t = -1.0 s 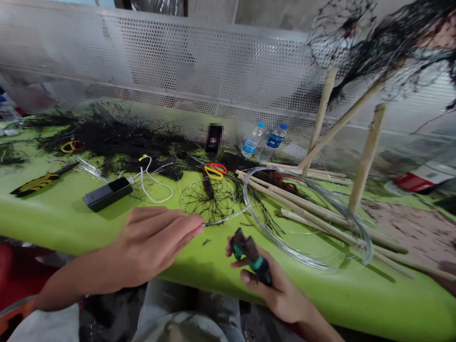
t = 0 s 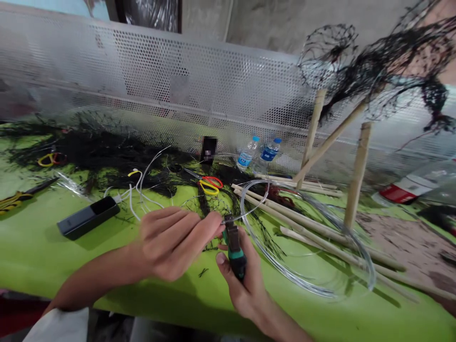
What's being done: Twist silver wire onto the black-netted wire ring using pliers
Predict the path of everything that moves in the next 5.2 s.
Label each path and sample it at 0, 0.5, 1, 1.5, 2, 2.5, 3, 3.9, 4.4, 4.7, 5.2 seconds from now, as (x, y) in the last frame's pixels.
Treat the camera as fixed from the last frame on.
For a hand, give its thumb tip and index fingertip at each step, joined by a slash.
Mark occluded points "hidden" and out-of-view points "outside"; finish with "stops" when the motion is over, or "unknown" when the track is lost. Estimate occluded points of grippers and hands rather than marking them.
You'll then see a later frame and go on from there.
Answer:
green-handled pliers: (234, 249) (233, 245) (232, 231) (243, 258) (264, 273) (259, 265) (245, 252) (235, 242) (234, 241) (231, 233) (233, 239)
curved silver wire loop: (237, 218) (238, 217) (239, 211) (244, 225) (242, 223) (238, 213) (236, 210) (233, 206) (234, 207) (237, 204) (239, 210)
left hand: (211, 221)/(217, 217) (215, 226)/(221, 218) (214, 220)/(215, 221) (205, 236)/(222, 232) (216, 230)/(224, 219) (218, 219)/(221, 210) (214, 216)/(219, 210) (213, 215)/(217, 207) (217, 217)/(218, 209) (219, 214)/(221, 209) (219, 218)/(223, 215)
right hand: (218, 255)/(221, 227) (218, 245)/(222, 227) (223, 232)/(222, 217) (228, 276)/(226, 251) (264, 303)/(249, 284) (259, 294)/(252, 269) (235, 262)/(232, 252) (221, 247)/(219, 230) (224, 252)/(220, 231) (220, 240)/(216, 225) (219, 247)/(217, 226)

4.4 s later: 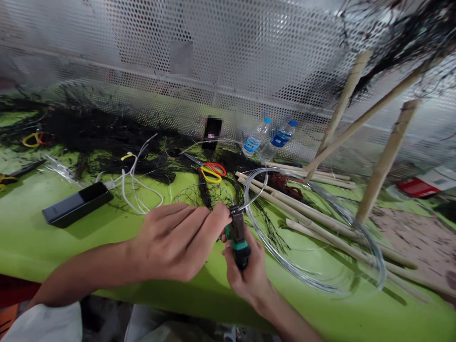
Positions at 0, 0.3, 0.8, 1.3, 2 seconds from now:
green-handled pliers: (238, 238) (234, 228) (236, 235) (232, 226) (224, 214)
curved silver wire loop: (244, 206) (245, 201) (247, 209) (243, 198) (209, 138)
left hand: (220, 218)/(223, 208) (223, 213)/(226, 207) (223, 219)/(228, 215) (227, 209)/(222, 214) (188, 153)/(195, 146)
right hand: (225, 248)/(222, 227) (222, 235)/(217, 219) (220, 242)/(219, 221) (218, 230)/(220, 224) (218, 234)/(220, 236)

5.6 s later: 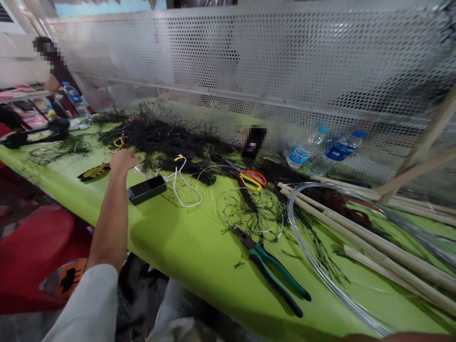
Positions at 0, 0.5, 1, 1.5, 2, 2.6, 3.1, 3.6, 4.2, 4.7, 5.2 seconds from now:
curved silver wire loop: (212, 190) (212, 190) (212, 190) (212, 190) (212, 190) (211, 177) (224, 203) (295, 241) (266, 248) (268, 261) (264, 258)
short thin silver wire: hidden hidden hidden hidden (300, 199) (282, 297) (289, 248) (340, 252) (351, 258) (341, 241) (287, 266)

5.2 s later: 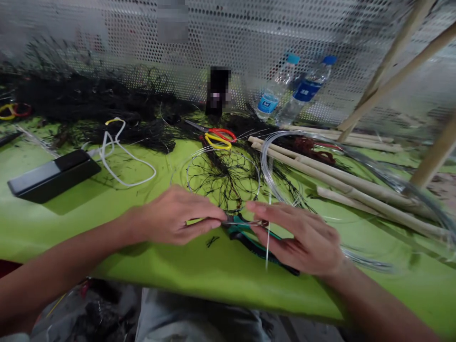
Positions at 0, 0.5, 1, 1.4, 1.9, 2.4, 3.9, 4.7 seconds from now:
curved silver wire loop: (239, 223) (235, 226) (235, 228) (233, 236) (239, 246) (246, 243) (236, 232) (228, 231)
short thin silver wire: (269, 228) (256, 244) (254, 265) (249, 271) (267, 277) (274, 269) hidden (227, 233)
left hand: (218, 221)/(225, 222) (223, 229)/(226, 224) (216, 229)/(215, 233) (227, 239)/(217, 233) (221, 240)/(202, 242) (221, 238)/(231, 230) (221, 222)/(220, 220) (224, 223)/(221, 228)
right hand: (253, 221)/(251, 207) (250, 230)/(243, 228) (247, 230)/(243, 229) (241, 237)/(237, 241) (254, 239)/(249, 246) (261, 235)/(257, 242) unknown

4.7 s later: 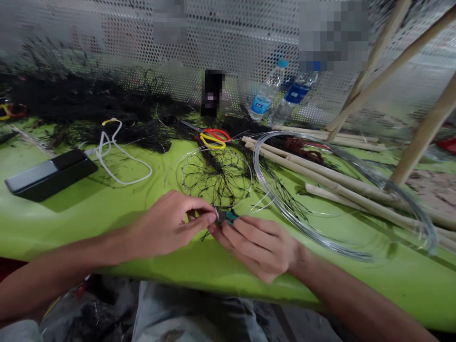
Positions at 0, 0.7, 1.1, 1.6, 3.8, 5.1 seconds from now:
short thin silver wire: (219, 226) (229, 275) (224, 260) (225, 269) (216, 182) (211, 157)
left hand: (216, 216)/(215, 221) (218, 220)/(217, 221) (217, 220)/(216, 221) (220, 226)/(219, 228) (218, 215)/(217, 221) (215, 212)/(208, 226)
right hand: (223, 238)/(215, 235) (226, 250)/(221, 244) (225, 243)/(221, 243) (226, 244)/(220, 240) (232, 228)/(218, 223) (224, 224)/(213, 218)

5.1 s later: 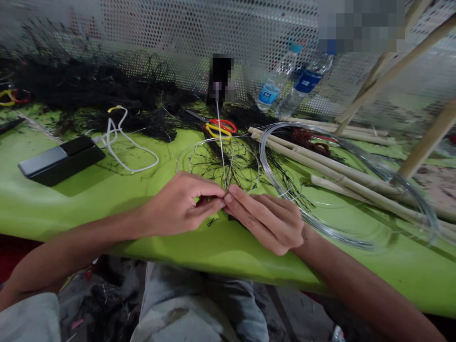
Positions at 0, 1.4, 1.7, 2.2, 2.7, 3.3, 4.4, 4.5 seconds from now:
curved silver wire loop: (225, 198) (230, 201) (229, 199) (234, 202) (239, 203) (259, 141) (271, 108) (270, 109)
short thin silver wire: (221, 144) (244, 129) (233, 130) (239, 130) (231, 154) (263, 63) (300, 3) outside
left hand: (225, 198)/(217, 211) (227, 196)/(217, 206) (228, 197)/(218, 206) (226, 197)/(225, 205) (228, 199)/(230, 206) (256, 139)/(248, 153) (268, 102)/(253, 121) (267, 100)/(254, 122)
right hand: (231, 210)/(222, 204) (235, 198)/(230, 186) (233, 198)/(228, 186) (231, 196)/(229, 166) (232, 188)/(231, 162) (261, 153)/(256, 137) (273, 116)/(259, 97) (275, 116)/(259, 98)

